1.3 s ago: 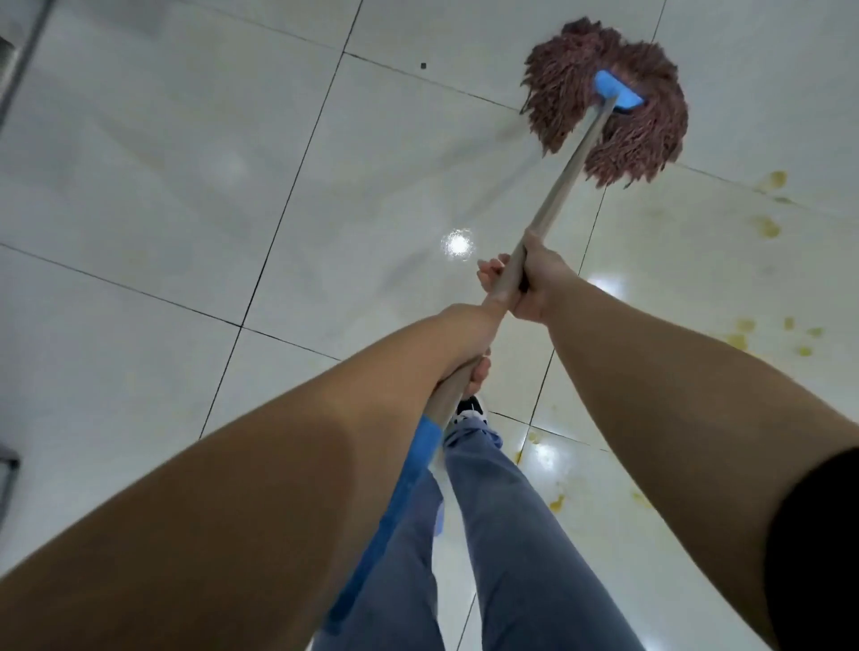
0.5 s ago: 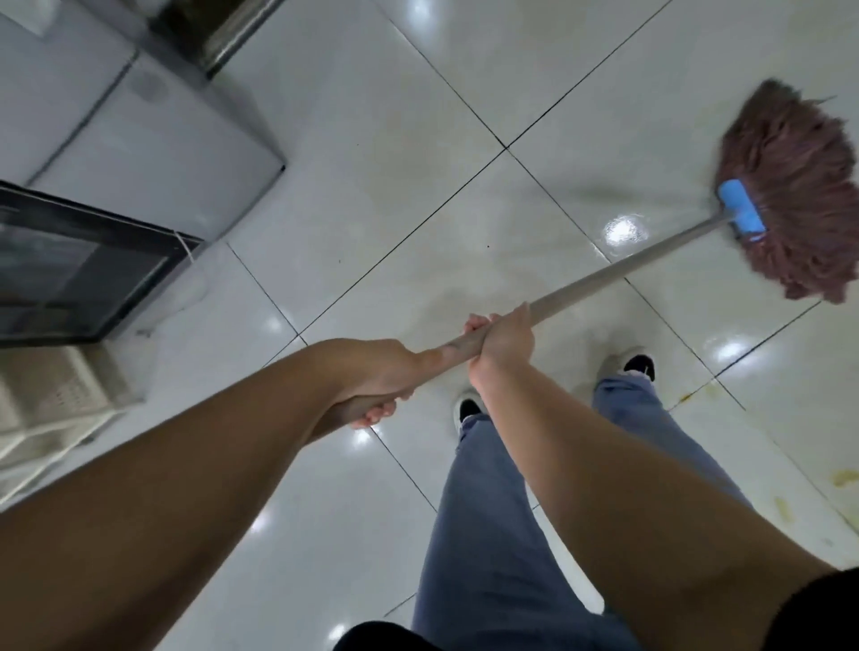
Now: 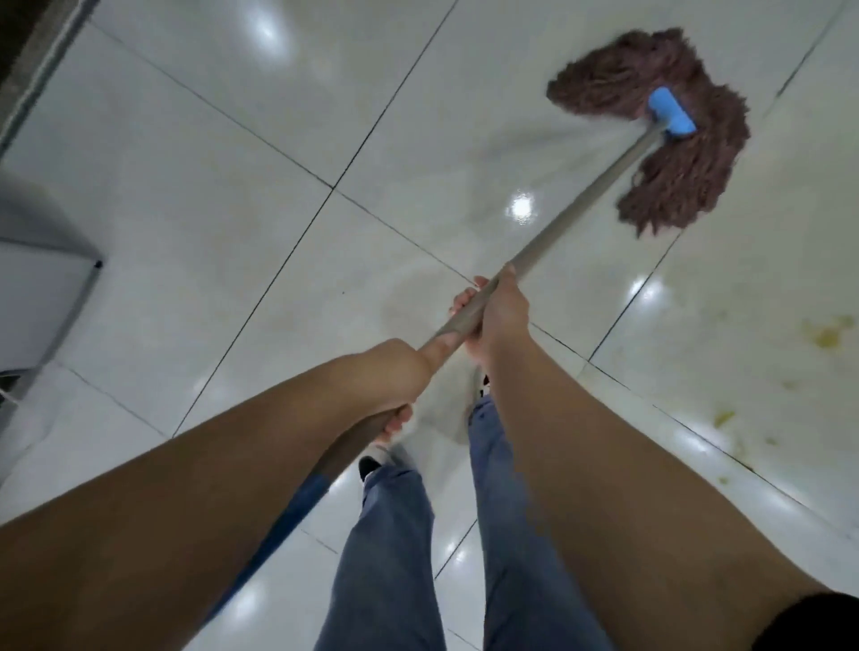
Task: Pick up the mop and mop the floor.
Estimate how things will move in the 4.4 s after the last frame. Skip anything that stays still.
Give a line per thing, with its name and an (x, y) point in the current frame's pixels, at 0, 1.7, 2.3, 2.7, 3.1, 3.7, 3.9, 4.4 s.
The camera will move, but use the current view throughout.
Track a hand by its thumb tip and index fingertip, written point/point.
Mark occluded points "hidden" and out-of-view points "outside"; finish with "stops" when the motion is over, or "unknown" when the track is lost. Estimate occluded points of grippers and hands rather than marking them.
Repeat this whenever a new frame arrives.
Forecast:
string mop with maroon head and blue grip: (564, 221) (212, 531) (676, 371) (488, 590) outside outside outside outside
left hand: (451, 340)/(409, 395) (20, 631)/outside (636, 431)/(598, 478) outside outside outside outside outside
right hand: (494, 261)/(469, 280) (180, 506)/(130, 542) (639, 358)/(626, 362) (450, 525)/(444, 528) outside outside outside outside

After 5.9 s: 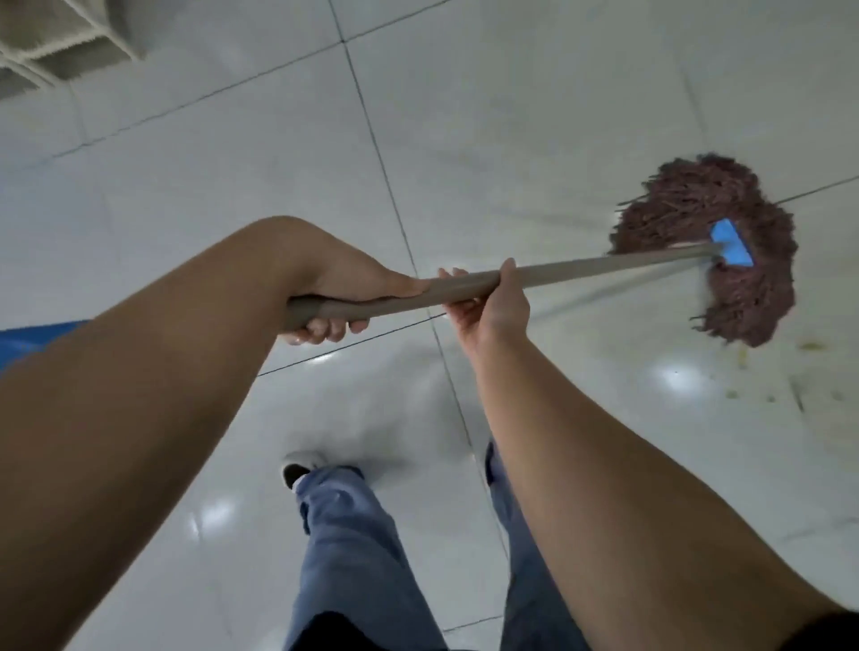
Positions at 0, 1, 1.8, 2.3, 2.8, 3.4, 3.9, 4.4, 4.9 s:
string mop with maroon head and blue grip: (570, 270) (355, 442) (454, 446) outside (741, 518) outside (769, 593) outside outside
left hand: (430, 292)/(350, 330) (160, 509)/(38, 571) unknown
right hand: (499, 257)/(475, 273) (305, 395)/(304, 395) (370, 437)/(365, 432) (858, 367)/(843, 369) (634, 459)/(611, 465) outside (702, 521)/(673, 541) outside outside

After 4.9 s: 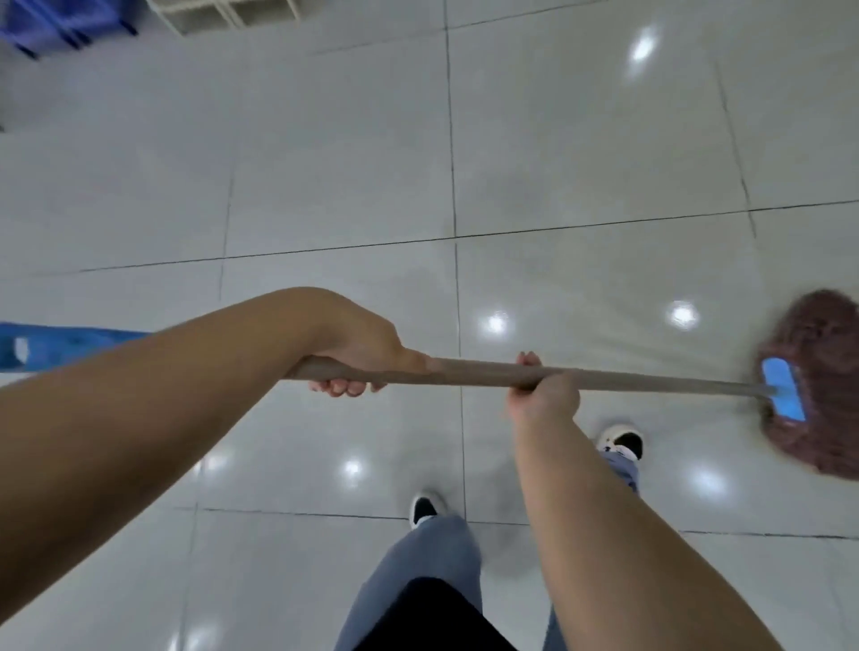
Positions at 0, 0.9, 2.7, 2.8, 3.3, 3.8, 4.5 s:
string mop with maroon head and blue grip: (591, 380) (783, 417) outside outside outside outside outside
left hand: (435, 370)/(367, 387) (631, 396)/(565, 421) outside outside outside outside outside
right hand: (561, 363)/(547, 360) (720, 394)/(687, 390) outside outside outside outside outside

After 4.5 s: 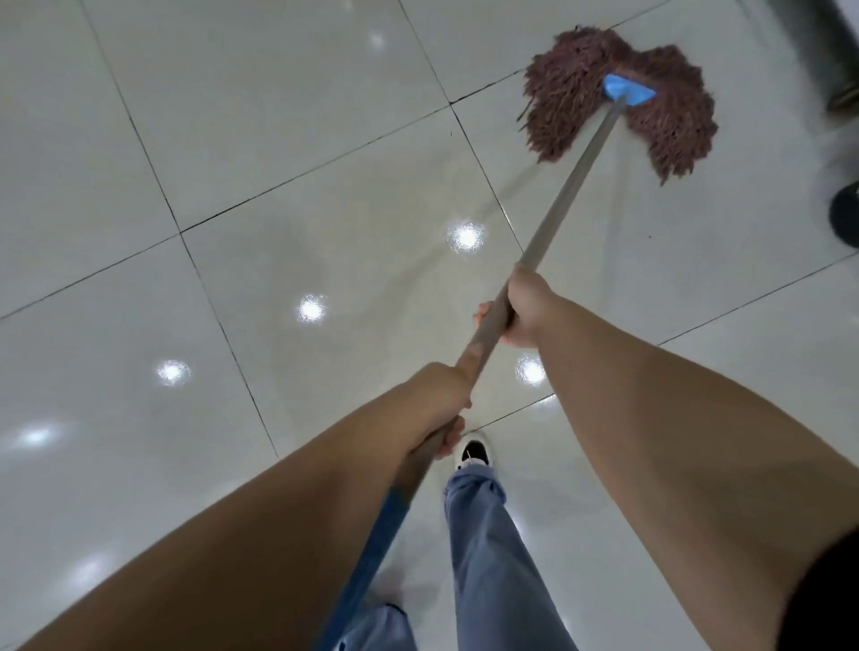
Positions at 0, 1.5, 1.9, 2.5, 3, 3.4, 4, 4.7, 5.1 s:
string mop with maroon head and blue grip: (548, 231) outside outside outside outside outside (36, 369) (353, 317) outside
left hand: (481, 350)/(468, 407) outside outside (108, 23)/(93, 85) outside outside outside (247, 412)/(207, 461) outside
right hand: (507, 266)/(494, 288) outside (22, 349)/(23, 376) (139, 25)/(142, 53) (4, 281)/(27, 316) outside (39, 349)/(25, 388) (344, 328)/(331, 347) (47, 541)/(83, 531)

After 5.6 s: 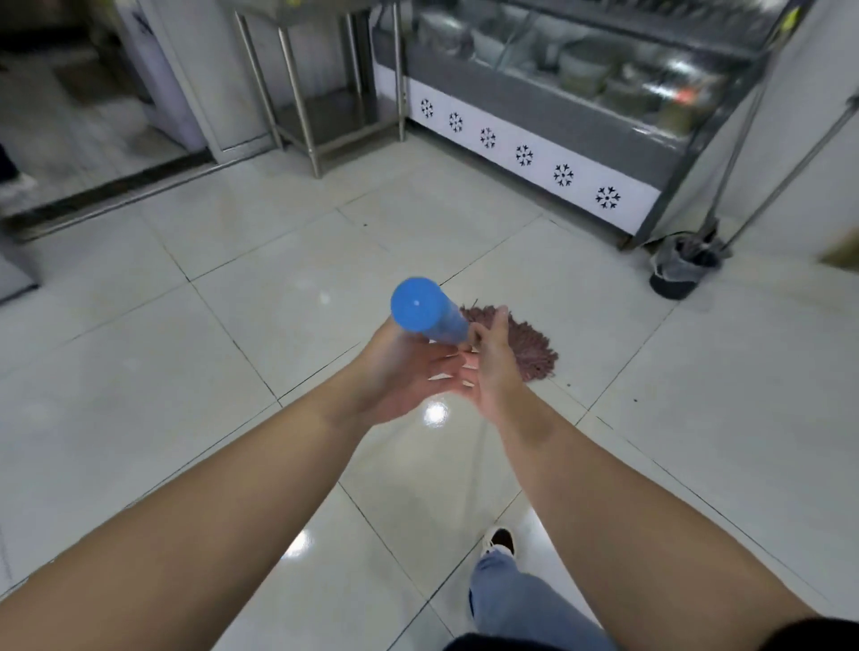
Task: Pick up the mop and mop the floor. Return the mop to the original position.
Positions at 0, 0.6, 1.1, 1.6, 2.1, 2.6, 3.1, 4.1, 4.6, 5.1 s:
string mop with maroon head and blue grip: (463, 333) (564, 179) (567, 96) (583, 106) (646, 29) outside outside outside outside outside
left hand: (456, 293)/(487, 328) (602, 78)/(601, 63) outside (568, 80)/(576, 102) (615, 67)/(619, 77) outside outside outside outside outside
right hand: (496, 306)/(456, 324) (611, 126)/(573, 143) (571, 53)/(565, 61) (598, 37)/(586, 54) outside outside outside outside outside outside

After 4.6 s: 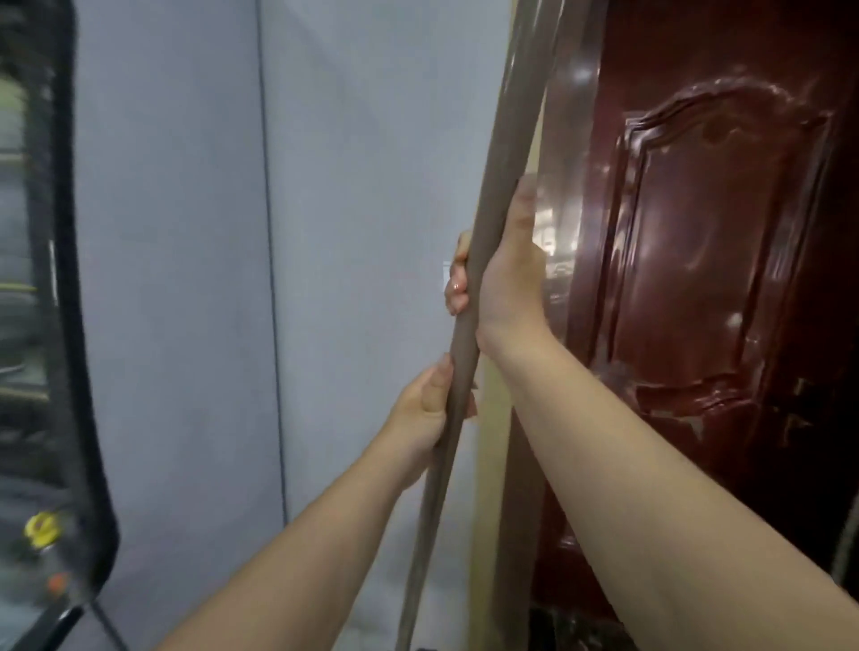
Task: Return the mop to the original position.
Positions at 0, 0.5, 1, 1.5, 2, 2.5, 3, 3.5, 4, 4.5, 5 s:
string mop with maroon head and blue grip: (463, 362) (403, 318) (361, 319) (311, 325) (296, 385) (305, 406) (307, 400) (313, 420) stops
left hand: (446, 347)/(474, 386) (397, 313)/(413, 339) (359, 308)/(371, 331) (310, 313)/(324, 333) (290, 380)/(304, 389) (297, 398)/(304, 403) (299, 390)/(301, 396) (276, 417)/(285, 413) (313, 466)/(325, 464) (311, 576)/(324, 568) (232, 646)/(255, 634)
right hand: (523, 169)/(453, 259) (430, 213)/(405, 257) (377, 237)/(368, 268) (329, 251)/(316, 273) (301, 335)/(296, 346) (305, 391)/(301, 404) (313, 383)/(308, 400) (309, 394)/(306, 408) (314, 449)/(319, 466) (301, 524)/(315, 550) (243, 573)/(262, 593)

